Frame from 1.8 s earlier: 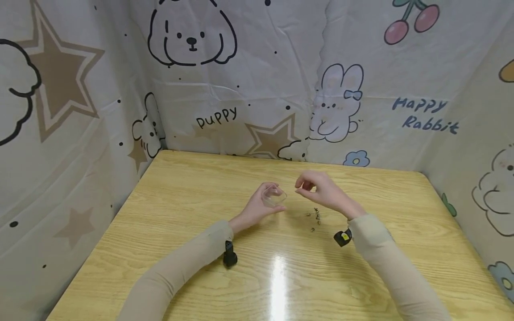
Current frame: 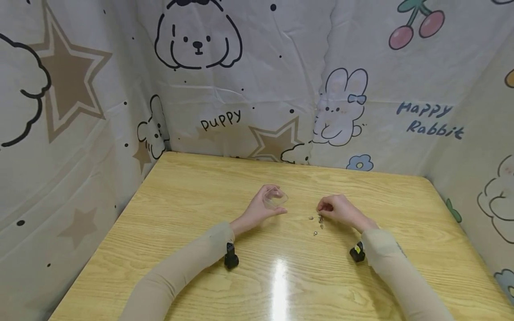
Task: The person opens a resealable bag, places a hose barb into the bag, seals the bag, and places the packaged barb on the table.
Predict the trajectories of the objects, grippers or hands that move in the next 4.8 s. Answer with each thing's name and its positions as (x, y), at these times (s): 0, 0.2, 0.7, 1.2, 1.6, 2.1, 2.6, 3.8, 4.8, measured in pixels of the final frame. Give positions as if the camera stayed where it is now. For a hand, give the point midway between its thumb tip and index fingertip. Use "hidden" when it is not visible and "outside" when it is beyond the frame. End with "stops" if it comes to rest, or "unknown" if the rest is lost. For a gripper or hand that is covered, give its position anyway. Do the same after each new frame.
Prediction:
small metal hose barb: hidden hidden hidden (321, 218) (321, 218) (321, 218) (321, 218) (319, 217) (298, 194)
small metal hose barb: (319, 213) (319, 212) (319, 209) (305, 193) (289, 190) hidden hidden hidden hidden
right hand: (317, 211) (318, 211) (318, 207) (305, 194) (289, 190) (280, 192) (301, 194) (317, 215) (297, 194)

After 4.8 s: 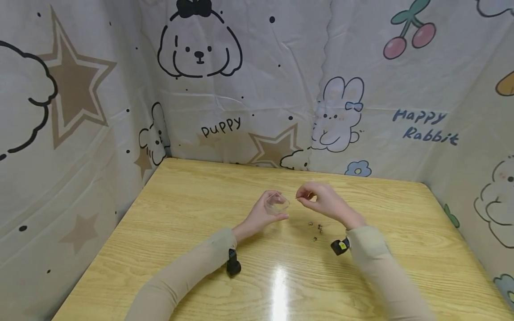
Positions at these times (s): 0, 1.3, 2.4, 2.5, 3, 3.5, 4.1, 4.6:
small metal hose barb: (320, 226) (320, 226) (318, 224) (318, 224) (318, 223) (308, 209) (281, 199) hidden
right hand: (296, 199) (307, 204) (317, 221) (317, 221) (317, 222) (307, 208) (282, 199) (288, 200)

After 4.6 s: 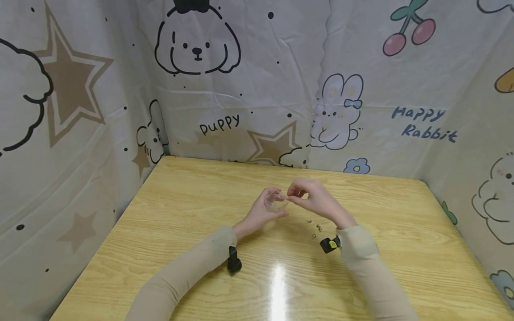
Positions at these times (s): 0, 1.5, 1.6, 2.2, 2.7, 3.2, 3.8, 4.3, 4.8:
small metal hose barb: (318, 226) (317, 225) (317, 225) (317, 222) (308, 207) (286, 195) hidden hidden hidden
right hand: (287, 198) (316, 223) (315, 223) (316, 222) (307, 207) (286, 194) (289, 195) (309, 214) (316, 224)

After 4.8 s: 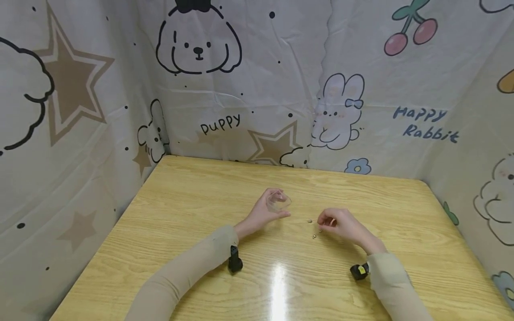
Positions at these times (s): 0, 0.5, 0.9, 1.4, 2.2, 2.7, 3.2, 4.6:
right hand: (316, 224) (318, 229) (318, 229) (316, 224) (282, 196) (285, 194) (302, 200) (308, 221)

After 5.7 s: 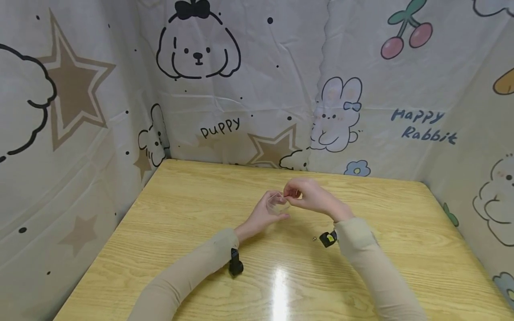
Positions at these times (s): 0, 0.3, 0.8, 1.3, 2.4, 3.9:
right hand: (286, 197) (280, 198) (295, 199) (305, 214) (312, 236) (279, 199)

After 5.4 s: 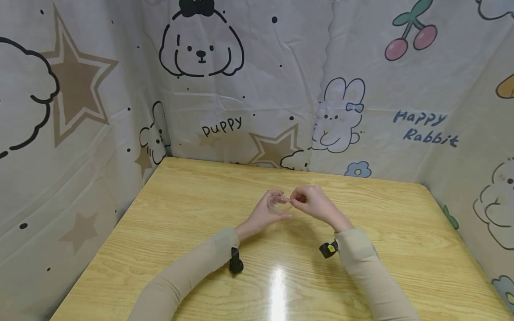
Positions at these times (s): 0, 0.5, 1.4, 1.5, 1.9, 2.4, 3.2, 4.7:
left hand: (286, 202) (285, 204) (279, 193) (279, 196) (278, 196) (277, 193) (274, 190) (273, 191)
right hand: (289, 201) (293, 198) (292, 194) (292, 194) (290, 196) (293, 199) (294, 194) (301, 197)

